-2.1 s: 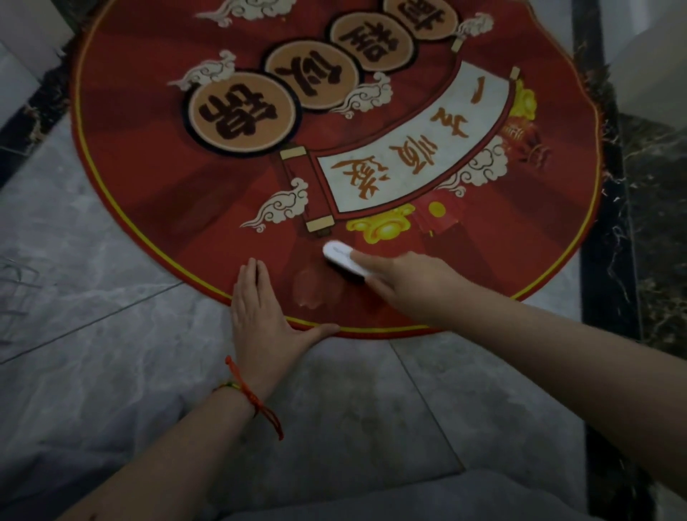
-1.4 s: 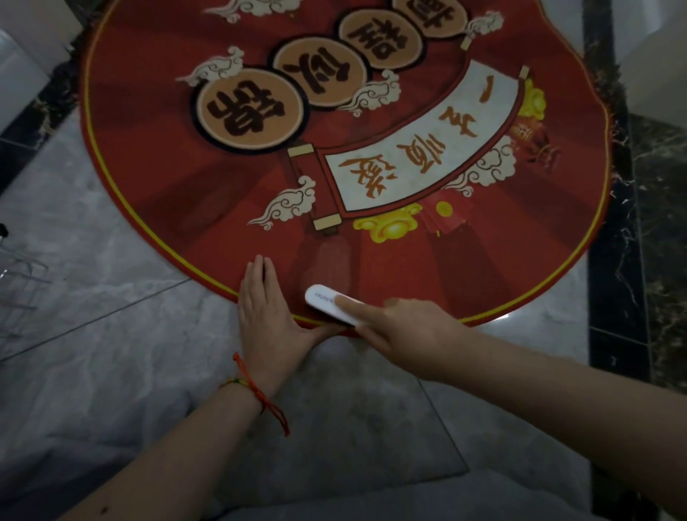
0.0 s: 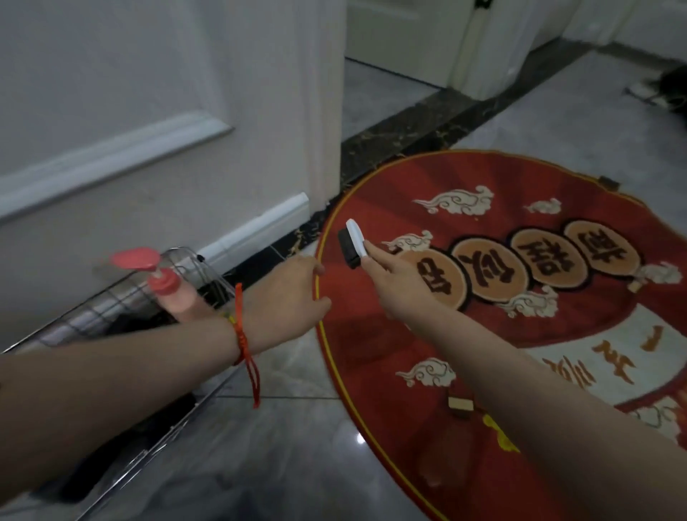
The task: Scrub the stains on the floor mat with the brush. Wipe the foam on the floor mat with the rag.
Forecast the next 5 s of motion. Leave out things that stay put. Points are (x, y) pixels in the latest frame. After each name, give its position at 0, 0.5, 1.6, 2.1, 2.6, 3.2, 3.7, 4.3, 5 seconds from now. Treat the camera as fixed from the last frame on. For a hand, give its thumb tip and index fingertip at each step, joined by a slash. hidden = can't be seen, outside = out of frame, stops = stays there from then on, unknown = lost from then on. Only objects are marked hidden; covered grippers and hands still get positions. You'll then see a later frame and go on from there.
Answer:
white scrub brush with dark bristles: (355, 246) (263, 287) hidden hidden hidden (244, 335) stops
pale green rag: hidden hidden hidden (170, 355) (216, 313) (397, 264) (429, 298) (395, 330) (394, 327)
left hand: (331, 290)/(325, 263) (220, 321)/(217, 316) (182, 365)/(189, 362) (173, 332)/(185, 328) (247, 228)/(245, 228) (448, 126)/(451, 123) (420, 226)/(426, 226) (364, 302)/(374, 305) (357, 307)/(368, 294)
right hand: (363, 253)/(362, 237) (259, 299)/(258, 277) (223, 326)/(217, 316) (200, 346)/(196, 335) (231, 280)/(236, 269) (404, 264)/(402, 255) (449, 297)/(444, 287) (411, 307)/(414, 295) (384, 336)/(388, 327)

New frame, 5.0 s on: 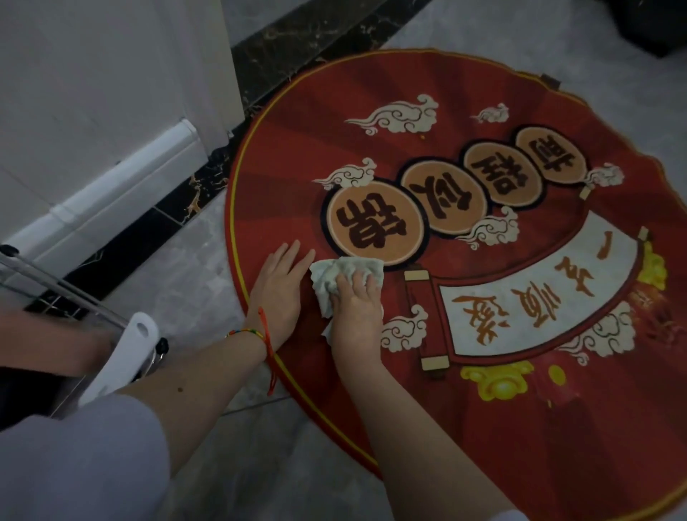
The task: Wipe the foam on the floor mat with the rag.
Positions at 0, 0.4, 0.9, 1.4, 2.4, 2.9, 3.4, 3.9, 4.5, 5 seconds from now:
pale green rag: (346, 288) (345, 287) (330, 293) (320, 300) (312, 307) (306, 314) (300, 322) (297, 323) (323, 297) (357, 290)
left hand: (295, 273)/(306, 252) (287, 271)/(303, 244) (284, 275)/(298, 252) (284, 277)/(292, 243) (275, 275)/(285, 248) (270, 279)/(284, 250) (269, 279)/(284, 251) (273, 280)/(284, 248) (275, 280)/(285, 250) (283, 275)/(284, 258)
right hand: (335, 302)/(338, 289) (338, 302)/(342, 272) (324, 354)/(330, 310) (324, 311)/(323, 284) (310, 332)/(306, 296) (305, 327)/(299, 303) (299, 333)/(292, 311) (301, 343)/(292, 313) (328, 329)/(328, 292) (369, 296)/(360, 286)

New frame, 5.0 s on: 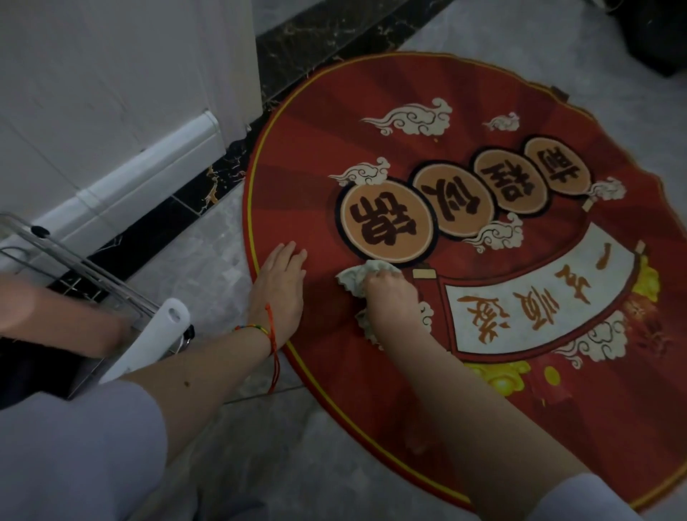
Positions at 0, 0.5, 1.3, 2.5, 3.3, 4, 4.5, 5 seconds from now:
pale green rag: (368, 288) (379, 285) (339, 296) (352, 317) (350, 286) (347, 279) (348, 294) (348, 287)
left hand: (297, 270)/(298, 253) (295, 266)/(299, 251) (290, 263)/(299, 249) (286, 266)/(296, 255) (277, 268)/(294, 250) (272, 275)/(291, 251) (278, 272)/(289, 249) (273, 274)/(290, 249)
right hand: (380, 294)/(371, 284) (389, 296)/(388, 286) (350, 322)/(350, 276) (344, 317)/(344, 310) (348, 293)/(345, 283) (346, 285)/(341, 274) (356, 289)/(347, 274) (344, 295)/(337, 278)

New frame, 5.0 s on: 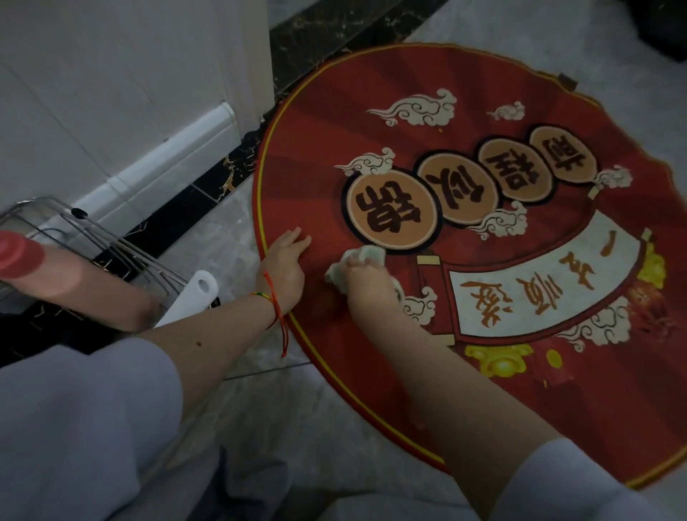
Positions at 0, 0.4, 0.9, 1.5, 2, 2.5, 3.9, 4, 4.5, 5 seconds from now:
pale green rag: (359, 270) (347, 278) (324, 298) (362, 282) (363, 273) (349, 273) (365, 263) (363, 260) (379, 271) (337, 292)
left hand: (287, 258)/(303, 234) (287, 259)/(302, 232) (288, 256)/(302, 231) (290, 259)/(304, 231) (331, 298)/(293, 249) (335, 317)/(281, 247) (334, 322)/(279, 242) stops
right hand: (355, 277)/(348, 261) (335, 283)/(331, 275) (315, 304)/(312, 302) (377, 263)/(365, 248) (360, 300)/(360, 254) (347, 279)/(339, 257) (370, 261)/(350, 251) (347, 267)/(350, 245) (387, 265)/(377, 255) (340, 270)/(330, 254)

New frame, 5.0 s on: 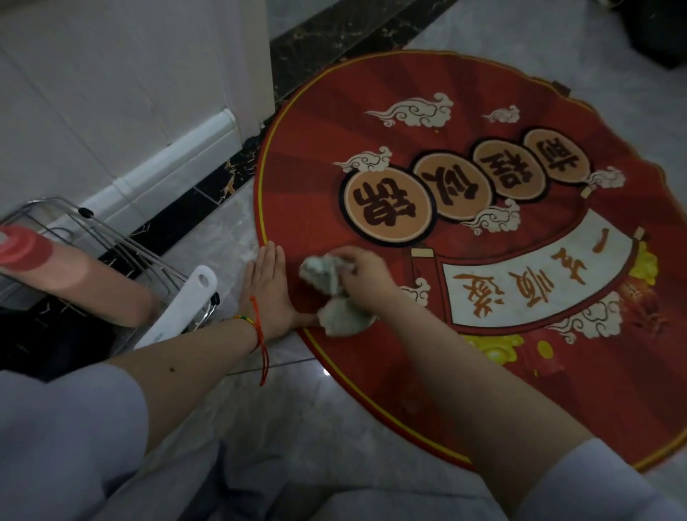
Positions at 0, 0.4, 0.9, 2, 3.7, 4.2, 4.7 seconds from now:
pale green rag: (335, 291) (359, 280) (336, 287) (358, 271) hidden hidden (369, 270)
left hand: (330, 317)/(278, 242) (351, 321)/(307, 238) (349, 322)/(307, 238) (348, 323)/(308, 237) (340, 317)/(299, 234) stops
right hand: (337, 269)/(328, 254) (364, 273)/(359, 262) (344, 276)/(342, 262) (360, 276)/(358, 277) unknown

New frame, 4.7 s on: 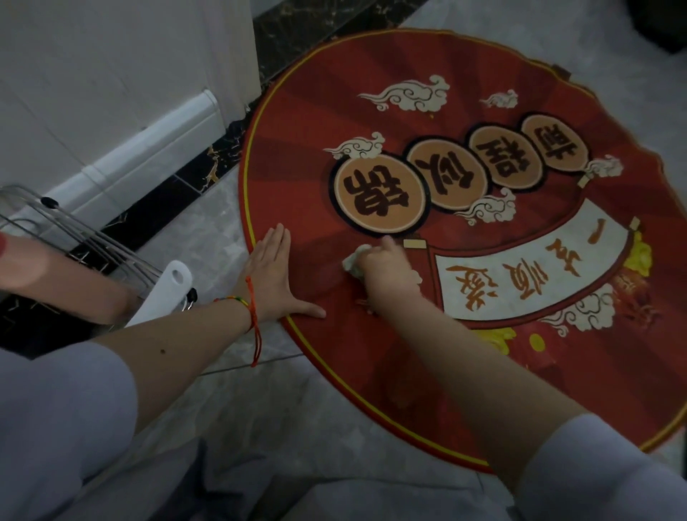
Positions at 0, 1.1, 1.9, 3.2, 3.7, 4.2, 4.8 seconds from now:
pale green rag: (360, 262) (377, 266) (358, 275) (317, 266) (355, 250) (313, 261) (412, 287)
left hand: (329, 313)/(287, 225) (330, 313)/(287, 225) (329, 313)/(288, 226) (327, 313)/(287, 226) (328, 312)/(288, 225) (329, 312)/(287, 226) (386, 360)/(367, 259)
right hand: (363, 264)/(357, 256) (385, 245)/(372, 236) (378, 275)/(367, 263) (334, 261)/(330, 248) (376, 252)/(368, 244) (312, 267)/(310, 265) (417, 292)/(414, 280)

